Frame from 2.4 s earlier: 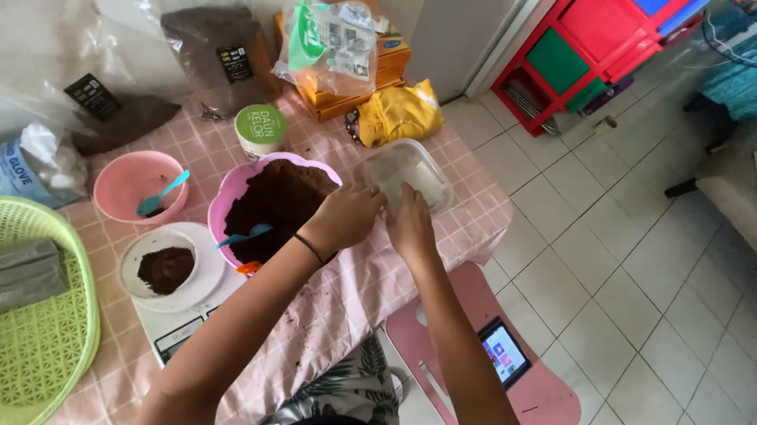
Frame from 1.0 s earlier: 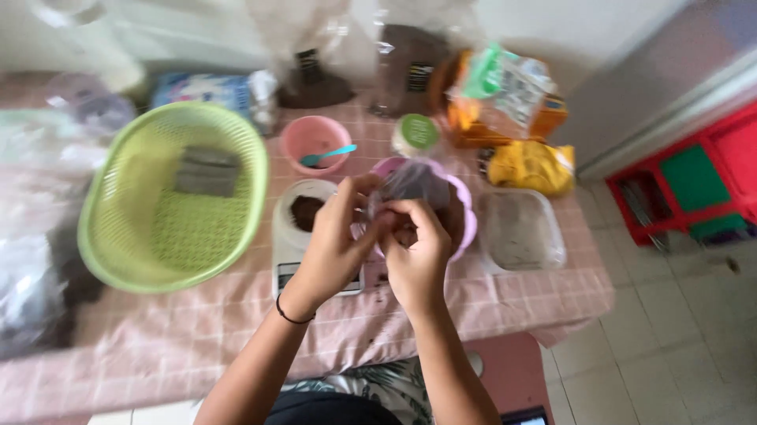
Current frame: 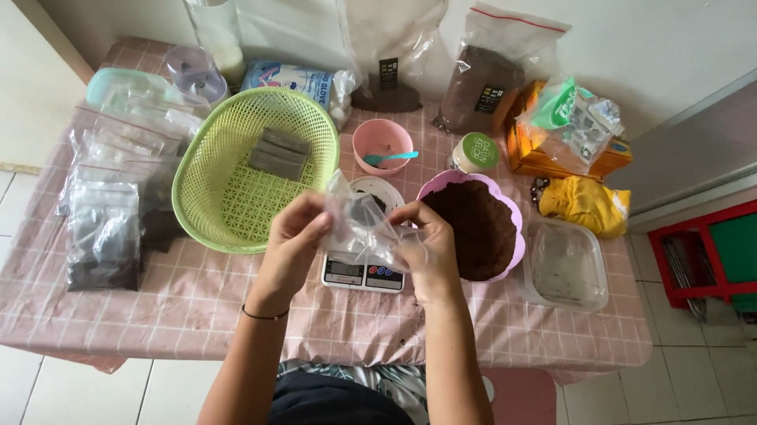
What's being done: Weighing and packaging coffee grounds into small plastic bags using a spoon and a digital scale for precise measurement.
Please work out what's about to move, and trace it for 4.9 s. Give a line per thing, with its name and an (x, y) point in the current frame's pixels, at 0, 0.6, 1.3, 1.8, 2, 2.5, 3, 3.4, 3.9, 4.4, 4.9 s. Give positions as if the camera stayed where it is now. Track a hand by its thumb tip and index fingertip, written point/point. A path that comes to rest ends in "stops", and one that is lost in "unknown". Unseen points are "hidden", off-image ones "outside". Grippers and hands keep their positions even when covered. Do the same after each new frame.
small clear zip bag: (364, 224) (367, 224) (361, 237) (319, 208) (317, 213) (348, 241) (344, 233) (355, 239) (354, 237) (374, 274) (366, 249)
left hand: (329, 216)/(336, 213) (316, 194)/(323, 204) (311, 189)/(323, 204) (269, 184)/(289, 194) (268, 190)/(291, 198) (279, 191)/(297, 204) (296, 192)/(302, 196) (302, 192)/(308, 205) (281, 180)/(291, 186) (394, 331)/(395, 220) (366, 274)/(373, 205)
right hand: (376, 235)/(388, 226) (377, 238)/(392, 227) (376, 227)/(382, 230) (397, 217)/(398, 213) (377, 242)/(376, 225) (372, 242)/(372, 231) (391, 241)/(380, 226) (385, 229)/(393, 228) (384, 236)/(395, 239) (380, 237)/(383, 255) (379, 258)/(379, 244)

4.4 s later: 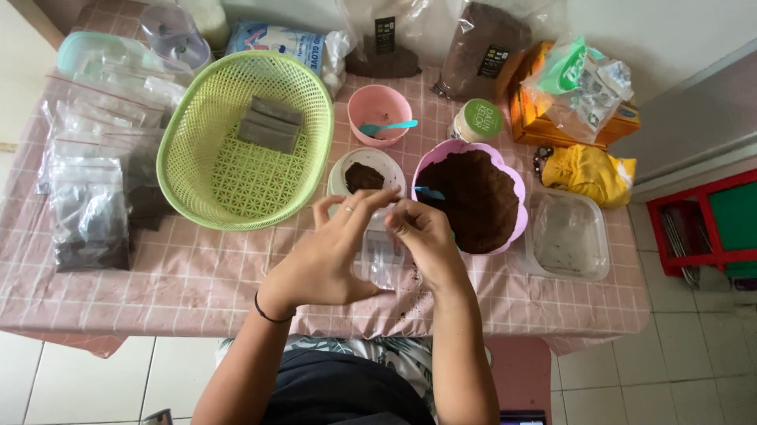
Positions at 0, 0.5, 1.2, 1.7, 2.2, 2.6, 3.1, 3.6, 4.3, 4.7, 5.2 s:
small clear zip bag: (376, 250) (367, 225) (368, 214) (364, 233) (361, 228) (352, 222) (325, 208) (309, 205) (316, 203) (321, 198) (321, 196)
teal plastic spoon: (453, 235) (453, 235) (453, 235) (453, 235) (449, 234) (446, 234) (452, 222) (428, 195) (396, 186) (390, 186) (382, 193)
left hand: (396, 307)/(397, 193) (366, 251)/(374, 178) (361, 236)/(383, 187) (365, 241)/(391, 203) (349, 249)/(367, 204) (339, 241)/(353, 195) (346, 216)/(322, 183) (328, 201)/(318, 183) (334, 207)/(332, 181) (332, 200)/(339, 164) (334, 201)/(344, 170)
right hand: (382, 212)/(385, 231) (381, 233)/(381, 219) (367, 233)/(369, 200) (367, 239)/(357, 238) (439, 217)/(439, 212) (458, 244)/(452, 234) (460, 225)/(453, 223) (437, 209)/(439, 217) (403, 196)/(403, 194) (398, 193)/(396, 192) (391, 196)/(387, 196)

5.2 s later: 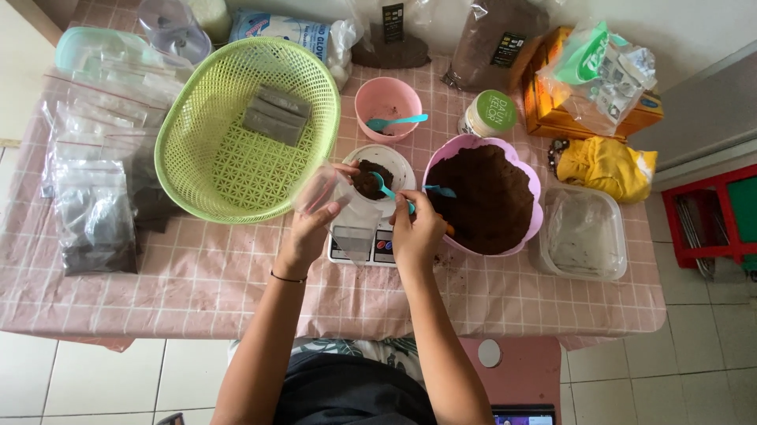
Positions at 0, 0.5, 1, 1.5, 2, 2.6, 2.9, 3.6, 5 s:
small clear zip bag: (329, 201) (344, 196) (371, 190) (332, 200) (342, 200) (362, 194) (353, 195) (341, 195) (335, 193)
teal plastic spoon: (392, 194) (418, 183) (390, 200) (398, 183) (394, 195) (396, 203) (420, 188) (387, 197) (411, 187)
left hand: (343, 206)/(352, 172) (373, 213)/(344, 165) (385, 207)/(359, 165) (352, 191)/(334, 170) (360, 195)/(345, 173) (383, 210)/(354, 172) (375, 207)/(347, 177) (361, 191)/(346, 171) (365, 195)/(343, 168)
right hand: (400, 196)/(396, 196) (434, 189)/(430, 185) (398, 214)/(396, 209) (406, 187)/(404, 185) (403, 200)/(398, 199) (406, 211)/(406, 206) (435, 203)/(434, 197) (399, 197)/(397, 201) (418, 192)/(417, 192)

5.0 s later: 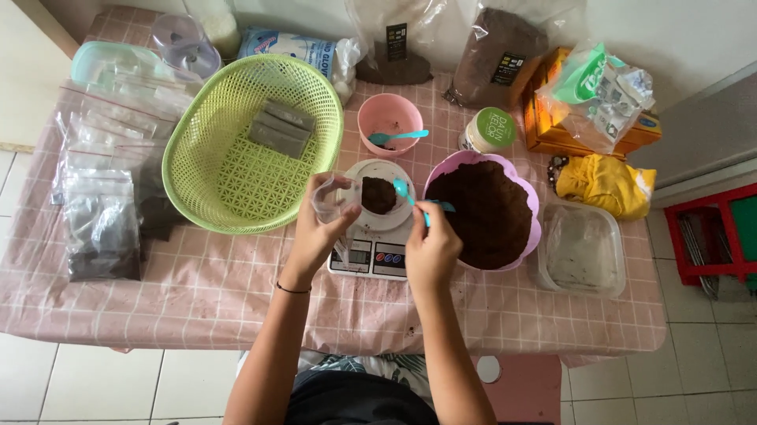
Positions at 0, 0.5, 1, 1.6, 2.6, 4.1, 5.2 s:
small clear zip bag: (336, 205) (337, 207) (358, 201) (361, 201) (345, 204) (333, 206) (338, 215)
teal plastic spoon: (410, 201) (394, 213) (424, 198) (400, 203) (392, 211) (399, 199) (387, 215)
right hand: (417, 206)/(416, 206) (401, 213)/(398, 216) (440, 204)/(440, 202) (413, 218)/(409, 214) (408, 219)/(401, 217) (405, 209)/(404, 210) (401, 227)/(398, 228)

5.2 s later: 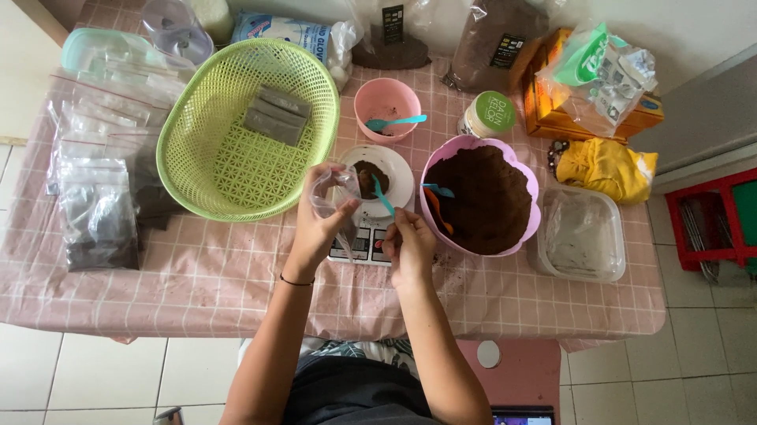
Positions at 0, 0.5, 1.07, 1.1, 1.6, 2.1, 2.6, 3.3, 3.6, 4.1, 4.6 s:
small clear zip bag: (335, 198) (344, 192) (351, 194) (351, 195) (340, 191) (346, 195) (344, 202) (345, 196) (353, 194) (350, 198) (328, 198)
teal plastic spoon: (384, 199) (396, 191) (351, 212) (352, 211) (394, 178) (400, 196) (379, 205) (401, 192) (383, 204) (376, 204) (397, 185)
left hand: (357, 199)/(339, 168) (355, 205)/(335, 169) (358, 219)/(340, 171) (357, 219)/(341, 172) (357, 200)/(337, 167) (368, 205)/(347, 173) (371, 206)/(350, 176) (353, 210)/(340, 174) (359, 211)/(347, 173) (359, 212)/(349, 175) (352, 198)/(332, 166)
right hand: (399, 211)/(396, 213) (415, 205)/(413, 206) (371, 232)/(355, 226) (373, 232)/(354, 226) (401, 186)/(398, 186) (403, 198)/(402, 200) (389, 213)/(388, 213) (420, 206)/(421, 210) (406, 216)/(407, 220) (404, 222)/(396, 221) (402, 191)/(406, 197)

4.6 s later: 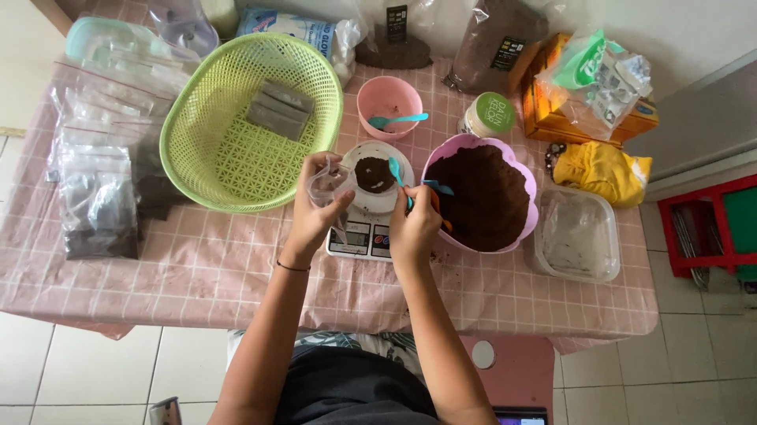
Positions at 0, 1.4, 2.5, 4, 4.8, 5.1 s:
teal plastic spoon: (400, 179) (394, 191) (377, 197) (393, 189) (394, 185) (386, 185)
left hand: (357, 190)/(337, 158) (364, 203)/(348, 169) (353, 202)/(346, 165) (352, 189)/(338, 155) stops
right hand: (404, 186)/(408, 192) (411, 202)/(411, 210) (392, 217)/(396, 222) (397, 195)/(400, 205) stops

